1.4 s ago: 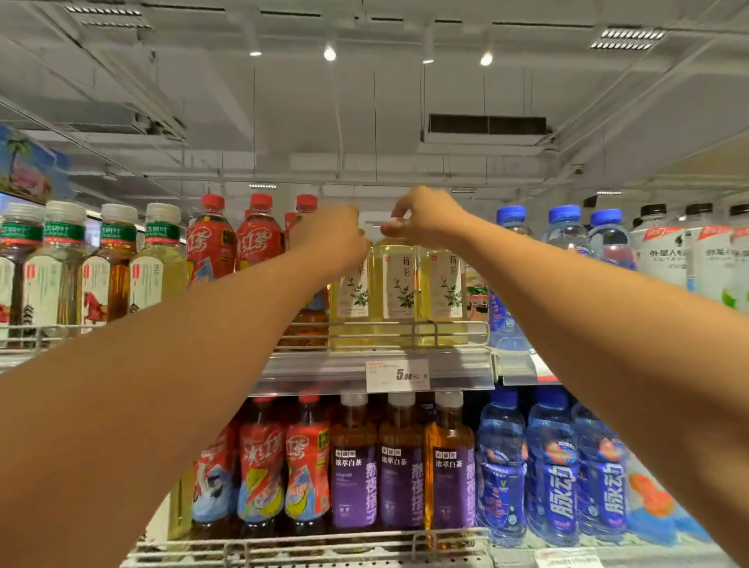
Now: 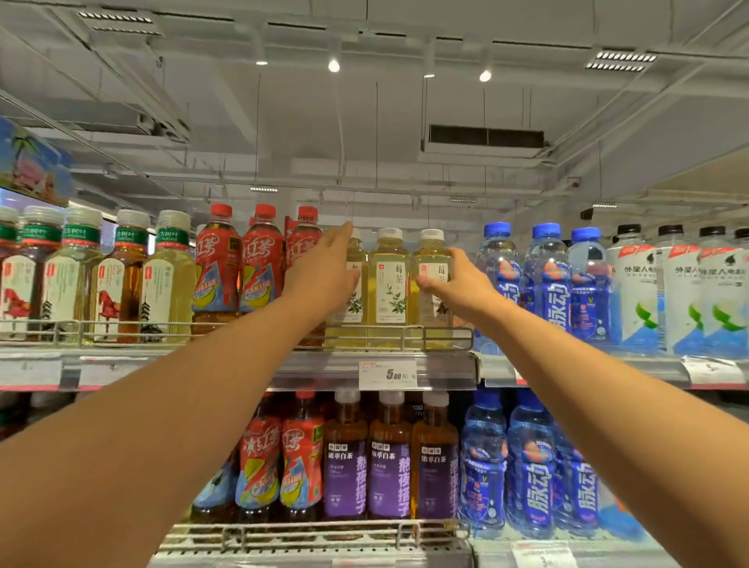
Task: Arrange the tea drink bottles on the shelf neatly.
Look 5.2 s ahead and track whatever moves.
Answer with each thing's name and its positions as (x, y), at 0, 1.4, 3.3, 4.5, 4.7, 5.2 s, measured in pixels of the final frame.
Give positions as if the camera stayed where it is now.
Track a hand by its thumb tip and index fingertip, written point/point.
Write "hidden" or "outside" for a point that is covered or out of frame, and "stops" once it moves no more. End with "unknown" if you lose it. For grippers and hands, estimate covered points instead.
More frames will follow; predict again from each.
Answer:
red tea bottle with horse label: (122, 281) (122, 281) (89, 285) outside outside outside
left hand: (358, 267)/(349, 220) outside outside outside outside outside
right hand: (417, 276)/(439, 255) (273, 466)/(291, 383) outside outside outside outside

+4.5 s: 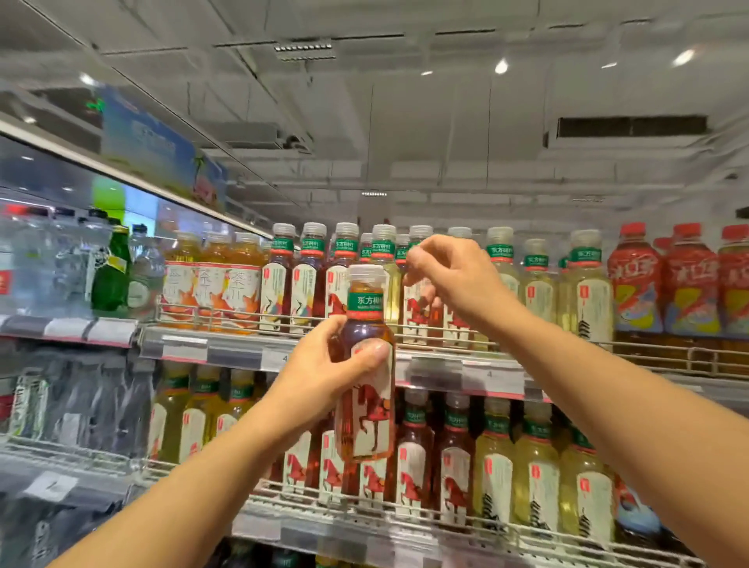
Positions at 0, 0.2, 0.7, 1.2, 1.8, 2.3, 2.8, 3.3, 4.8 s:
red tea bottle with horse label: (365, 369) (281, 345) (256, 332) (340, 265) (389, 263) (380, 286) (380, 288) (378, 289) (386, 293)
yellow tea bottle with pagoda label: (386, 267) (386, 267) (371, 285) (446, 274) (532, 319) (507, 336) (518, 347) (563, 331) (535, 301)
red tea bottle with horse label: (459, 314) (459, 314) (459, 314) (459, 314) (459, 314) (459, 314) (459, 314) (459, 314) (454, 297)
left hand: (387, 346)/(381, 322) (296, 322)/(292, 303) (270, 310)/(270, 296) (353, 247)/(334, 233) (406, 245)/(397, 225) (388, 276)/(379, 240) (393, 252)/(370, 247) (392, 248)/(378, 233) (475, 229)/(461, 235)
right hand: (411, 252)/(409, 265) (383, 246)/(383, 223) (357, 238)/(379, 223) (458, 182)/(456, 175) (529, 220)/(523, 207) (505, 246)/(500, 231) (516, 262)/(512, 243) (557, 244)/(554, 228) (561, 242)/(569, 232)

